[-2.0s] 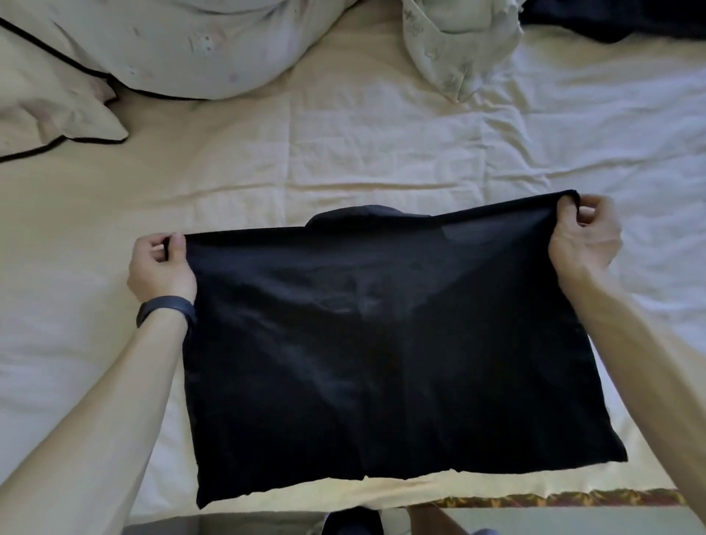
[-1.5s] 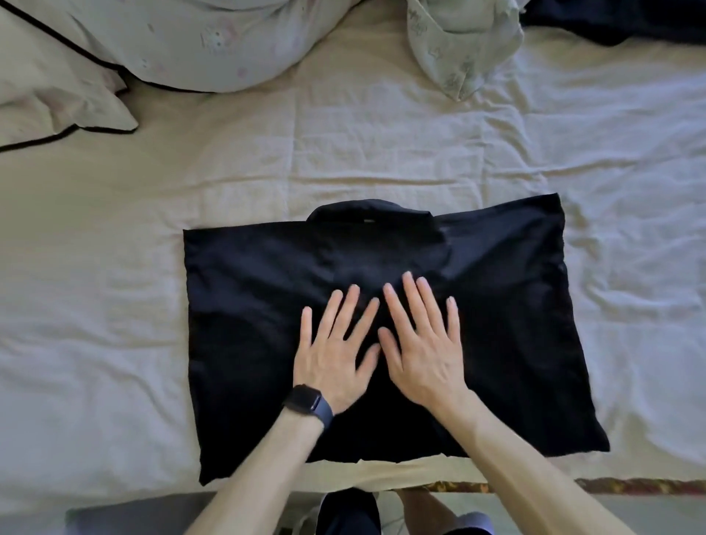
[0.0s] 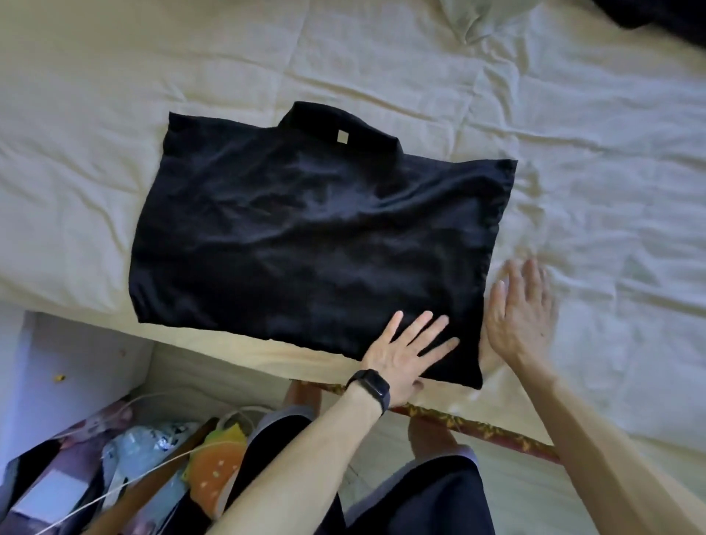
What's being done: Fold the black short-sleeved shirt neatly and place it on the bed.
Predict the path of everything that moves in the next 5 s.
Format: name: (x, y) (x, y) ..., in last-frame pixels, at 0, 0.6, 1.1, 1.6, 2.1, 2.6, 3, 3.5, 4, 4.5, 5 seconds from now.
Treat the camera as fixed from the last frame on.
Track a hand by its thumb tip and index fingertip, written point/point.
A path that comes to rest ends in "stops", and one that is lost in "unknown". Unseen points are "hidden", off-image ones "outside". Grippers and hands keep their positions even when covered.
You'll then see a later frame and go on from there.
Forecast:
black short-sleeved shirt: (320, 243) (319, 234) (304, 247) (275, 226) (207, 241) (188, 234) (198, 212) (198, 212) (198, 212) (210, 230) (190, 264)
left hand: (423, 375)/(452, 332) (378, 292)/(375, 283) (424, 367)/(434, 344) (309, 303)/(313, 297) (132, 303)/(135, 300) (133, 302)/(113, 287) (214, 219)/(217, 177) (215, 290)/(226, 252) (168, 264)/(150, 224) (155, 302)/(152, 299) (130, 335)/(133, 332)
right hand: (501, 283)/(513, 261) (485, 217)/(478, 249) (417, 189)/(441, 211) (456, 169)/(451, 156) (185, 140)/(198, 130) (137, 150)/(153, 142) (251, 258)/(278, 226) (257, 270)/(282, 238) (258, 186)/(288, 153) (274, 316)/(281, 315) (272, 356)/(271, 363)

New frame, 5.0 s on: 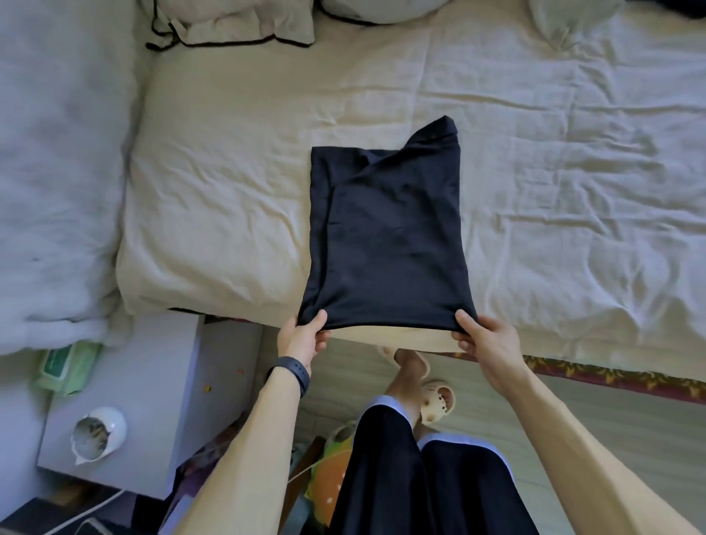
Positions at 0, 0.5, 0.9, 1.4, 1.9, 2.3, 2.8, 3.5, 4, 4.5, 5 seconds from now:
black short-sleeved shirt: (387, 237) (386, 314) (380, 271) (383, 241) (382, 236) (380, 228) (380, 228) (383, 232) (459, 192) hidden hidden
left hand: (324, 313)/(316, 315) (311, 381)/(312, 367) (322, 311)/(322, 308) (311, 212)/(313, 223) (323, 196)/(318, 203) (400, 260)/(396, 221) (338, 222)/(317, 197) (332, 229)/(326, 227) (389, 177)/(384, 155) unknown
right hand: (458, 313)/(455, 322) (484, 384)/(483, 378) (470, 294)/(467, 290) (449, 178)/(451, 194) (454, 183)/(453, 201) (410, 214)/(418, 186) (424, 213)/(450, 186) (442, 221)/(446, 207) (537, 196)/(546, 175) unknown

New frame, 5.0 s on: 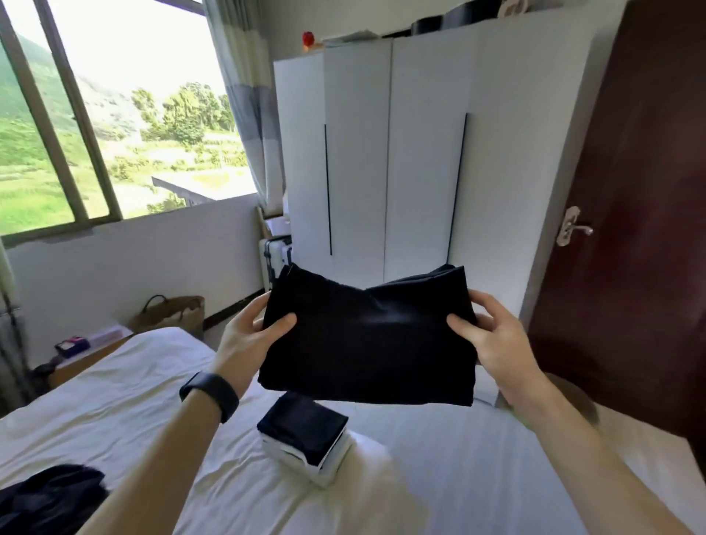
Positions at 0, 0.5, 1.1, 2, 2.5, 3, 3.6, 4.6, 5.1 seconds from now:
black short-sleeved shirt: (370, 342) (461, 242) (428, 226) (318, 265) (292, 303) (260, 338) (242, 397) (246, 402) (248, 400)
left hand: (293, 318)/(288, 292) (415, 222)/(410, 210) (394, 222)/(384, 215) (300, 276)/(292, 273) (295, 320)/(287, 324) (274, 355)/(269, 364) (259, 413)/(258, 421) (271, 402)/(277, 415) (270, 400)/(273, 416)
right hand: (448, 316)/(452, 293) (512, 232)/(515, 218) (449, 211)/(448, 201) (320, 252)/(315, 247) (278, 290)/(271, 289) (241, 327)/(233, 326) (217, 392)/(209, 395) (240, 381)/(236, 381) (241, 380)/(237, 379)

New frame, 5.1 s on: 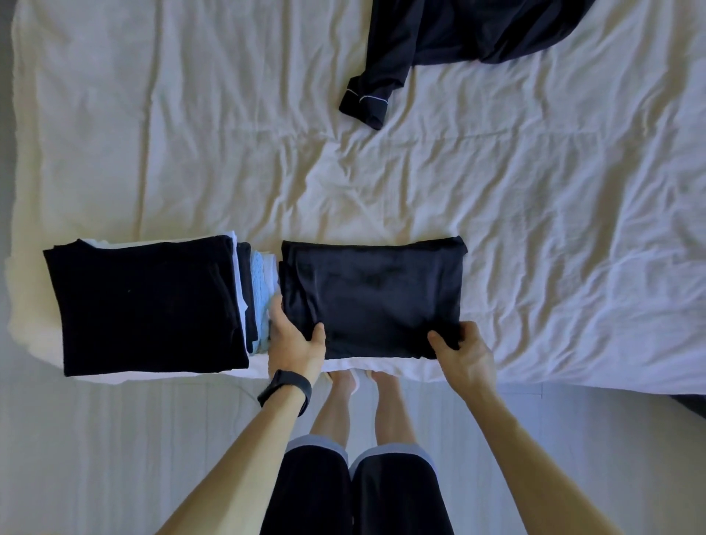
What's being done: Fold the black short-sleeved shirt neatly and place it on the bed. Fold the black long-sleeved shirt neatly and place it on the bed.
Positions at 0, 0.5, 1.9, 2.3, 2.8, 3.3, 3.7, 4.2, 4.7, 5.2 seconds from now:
left hand: (320, 325)/(283, 296) (327, 262)/(316, 241) (343, 288)/(332, 252) (323, 286)/(320, 241) outside unknown
right hand: (432, 332)/(448, 332) (427, 255)/(438, 235) (418, 297)/(441, 264) (468, 320)/(486, 274) unknown

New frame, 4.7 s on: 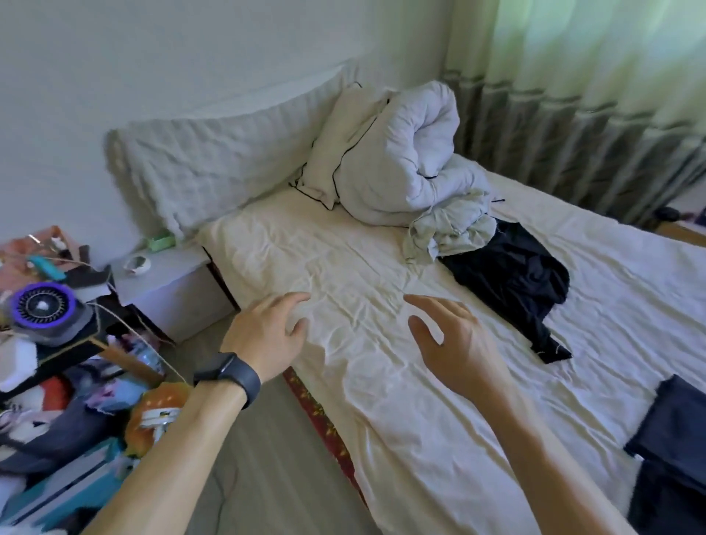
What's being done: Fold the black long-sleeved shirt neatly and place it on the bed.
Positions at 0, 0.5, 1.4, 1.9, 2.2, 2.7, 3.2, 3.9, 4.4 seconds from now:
black long-sleeved shirt with white piping: (507, 276) (507, 276) (507, 276) (507, 276) (504, 283) (433, 242) (328, 211) (318, 187) (305, 137)
left hand: (306, 316)/(309, 290) (319, 234)/(333, 226) (380, 270)/(388, 264) (385, 288)/(392, 271) (386, 289)/(393, 272) (363, 274)/(375, 270) (307, 175)/(336, 169) (288, 115)/(286, 114) (300, 44)/(303, 41)
right hand: (415, 318)/(406, 297) (384, 253)/(390, 242) (410, 297)/(416, 298) (448, 278)/(470, 267) (460, 286)/(462, 285) (403, 250)/(396, 247) (338, 142)/(330, 142) (345, 124)/(341, 130) (274, 58)/(297, 42)

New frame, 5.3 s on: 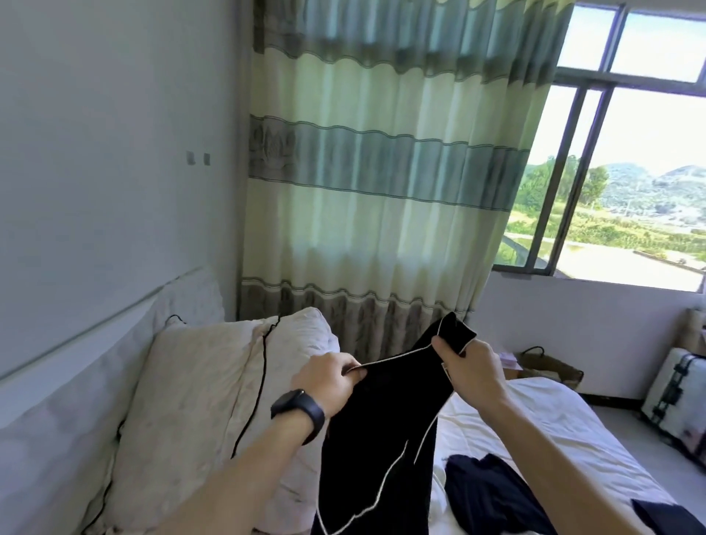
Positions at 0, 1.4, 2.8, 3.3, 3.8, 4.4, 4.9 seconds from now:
black long-sleeved shirt with white piping: (381, 436) (339, 506) outside outside outside outside outside
left hand: (367, 368)/(365, 378) (347, 370)/(364, 372) (273, 490)/(291, 481) outside outside outside (275, 523)/outside
right hand: (434, 336)/(443, 361) (377, 455)/(377, 440) (404, 441)/(405, 461) outside outside outside (496, 498)/(496, 530)

